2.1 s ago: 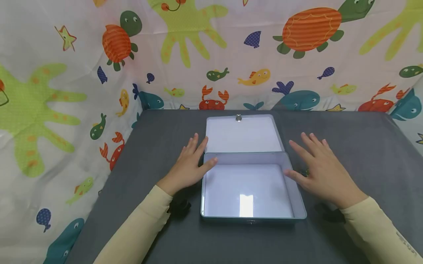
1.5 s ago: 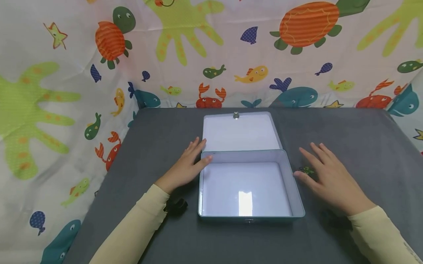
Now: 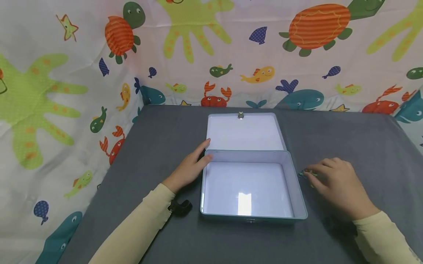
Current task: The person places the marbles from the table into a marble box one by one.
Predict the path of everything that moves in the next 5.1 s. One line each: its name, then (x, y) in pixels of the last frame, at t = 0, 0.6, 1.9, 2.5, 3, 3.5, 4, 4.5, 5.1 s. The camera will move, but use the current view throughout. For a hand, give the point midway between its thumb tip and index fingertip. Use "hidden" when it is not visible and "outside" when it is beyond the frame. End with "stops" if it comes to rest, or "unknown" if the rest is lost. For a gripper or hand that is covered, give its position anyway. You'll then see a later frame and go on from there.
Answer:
red marble: hidden (280, 144) (219, 156) hidden hidden hidden (216, 170) stops
right hand: (306, 175) (281, 149) (219, 161) (216, 169) (215, 170) (216, 170) (233, 153) (261, 147) (283, 152)

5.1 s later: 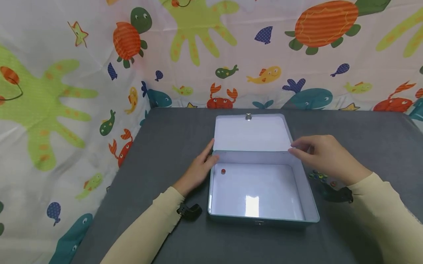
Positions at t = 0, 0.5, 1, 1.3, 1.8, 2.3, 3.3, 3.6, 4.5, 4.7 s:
dark green marble: hidden hidden hidden hidden hidden (312, 166) (284, 149) (270, 149) (236, 150) (233, 152)
right hand: (291, 152) (306, 157) (312, 171) (311, 174) (311, 175) (312, 169) (285, 153) (272, 152) (238, 153) (236, 156)

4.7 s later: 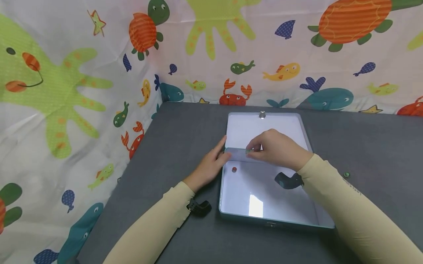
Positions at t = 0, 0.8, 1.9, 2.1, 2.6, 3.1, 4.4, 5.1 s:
dark green marble: (248, 151) (244, 165) (244, 171) stops
right hand: (249, 155) (246, 169) (247, 171) (247, 170) (247, 165) (262, 154) (324, 156) (343, 168)

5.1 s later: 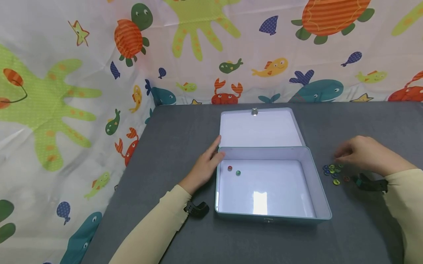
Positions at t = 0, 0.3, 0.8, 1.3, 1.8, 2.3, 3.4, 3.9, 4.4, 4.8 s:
light green marble: (340, 166) (340, 166) (342, 165) (337, 154) (324, 143) (303, 140) (263, 143) (244, 146) (234, 151) (229, 165)
right hand: (336, 160) (341, 164) (345, 166) (339, 155) (324, 144) (302, 141) (268, 143) (253, 146) (244, 152) (239, 165)

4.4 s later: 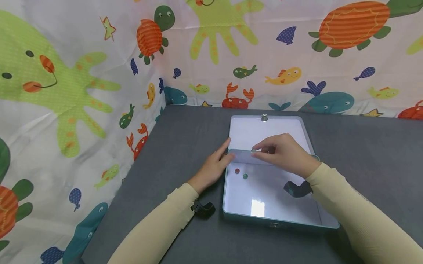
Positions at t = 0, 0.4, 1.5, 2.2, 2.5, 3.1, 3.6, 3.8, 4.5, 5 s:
light green marble: (253, 151) (247, 164) (249, 176) (281, 194) stops
right hand: (255, 155) (248, 168) (251, 178) (250, 175) (250, 173) (253, 168) (264, 162) (273, 160) (297, 161) (313, 161)

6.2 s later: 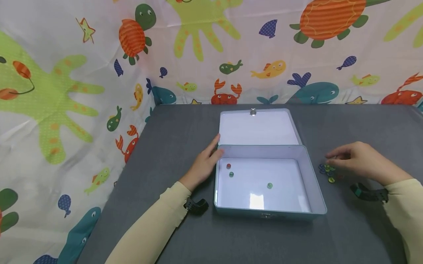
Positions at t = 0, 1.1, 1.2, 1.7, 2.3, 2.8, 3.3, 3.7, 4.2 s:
yellow-green marble: (327, 166) (327, 166) (327, 166) (329, 165) (325, 157) (315, 150) (305, 145) (288, 141) (270, 140)
right hand: (325, 162) (324, 166) (325, 165) (328, 166) (326, 158) (317, 152) (306, 148) (290, 144) (272, 142)

